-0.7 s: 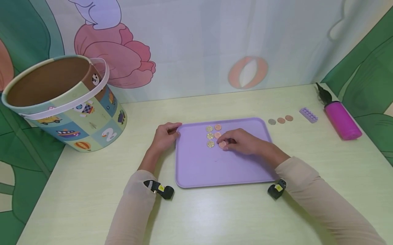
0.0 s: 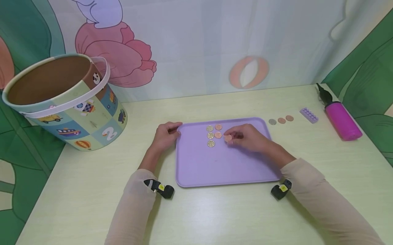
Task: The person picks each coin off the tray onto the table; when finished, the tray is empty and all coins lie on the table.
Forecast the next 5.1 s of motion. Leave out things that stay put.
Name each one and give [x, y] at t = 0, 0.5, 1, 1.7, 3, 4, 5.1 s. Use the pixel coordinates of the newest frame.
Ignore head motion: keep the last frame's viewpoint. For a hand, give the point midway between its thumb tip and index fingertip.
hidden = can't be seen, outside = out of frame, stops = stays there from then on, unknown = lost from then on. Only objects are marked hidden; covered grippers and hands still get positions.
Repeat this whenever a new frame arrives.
copper coin: [228, 138] [238, 131] [265, 120] [279, 130] [275, 130] hidden [275, 130]
right hand: [225, 139] [234, 131] [259, 121] [273, 127] [270, 131] [251, 129] [219, 134]

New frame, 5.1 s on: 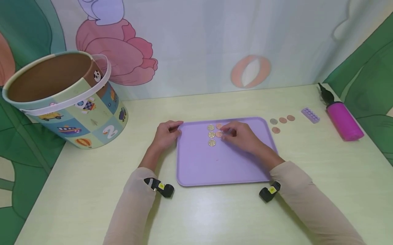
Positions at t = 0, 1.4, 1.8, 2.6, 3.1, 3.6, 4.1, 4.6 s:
copper coin: [219, 135] [219, 135] [220, 136] [223, 135] [225, 134] [227, 133] [235, 130] [245, 127]
right hand: [220, 133] [218, 135] [218, 136] [219, 136] [222, 134] [226, 132] [233, 130] [241, 127]

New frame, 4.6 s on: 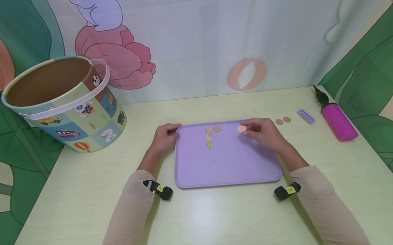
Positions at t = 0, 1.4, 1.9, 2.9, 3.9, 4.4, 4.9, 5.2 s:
copper coin: [242, 129] [278, 126] [286, 130] [282, 130] stops
right hand: [238, 129] [271, 125] [278, 128] [276, 130] [279, 125] [274, 123] [251, 121] [237, 121]

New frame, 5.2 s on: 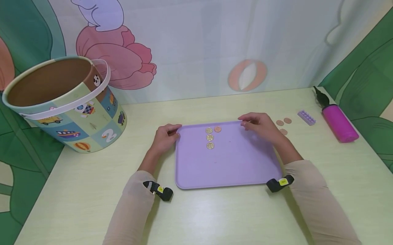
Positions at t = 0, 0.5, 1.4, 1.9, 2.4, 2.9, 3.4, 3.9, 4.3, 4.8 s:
copper coin: [217, 129] [217, 129] [217, 130] [217, 131] [219, 130] [219, 132] [222, 132] [227, 129] [237, 125] [251, 124]
right hand: [237, 122] [222, 126] [216, 129] [216, 130] [216, 131] [216, 132] [218, 132] [225, 129] [234, 125] [247, 124]

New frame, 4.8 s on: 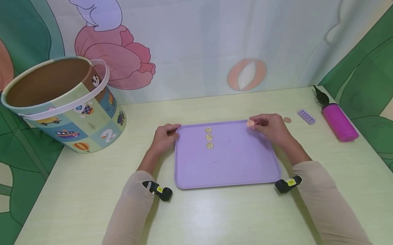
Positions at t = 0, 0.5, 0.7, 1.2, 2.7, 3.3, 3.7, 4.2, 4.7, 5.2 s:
copper coin: [251, 123] [275, 122] [287, 123] [294, 127] [292, 129] stops
right hand: [246, 124] [269, 122] [279, 122] [286, 126] [284, 128] [284, 127] [285, 126] [283, 124] [276, 121] [260, 122]

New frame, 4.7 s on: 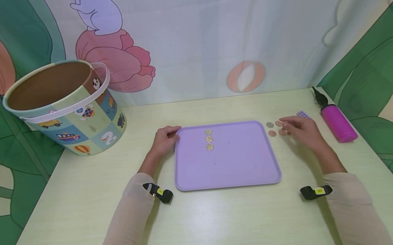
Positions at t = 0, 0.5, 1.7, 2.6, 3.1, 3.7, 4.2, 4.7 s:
right hand: [275, 122] [259, 123] [219, 134] [209, 145] [209, 146] [209, 147] [208, 147] [211, 144]

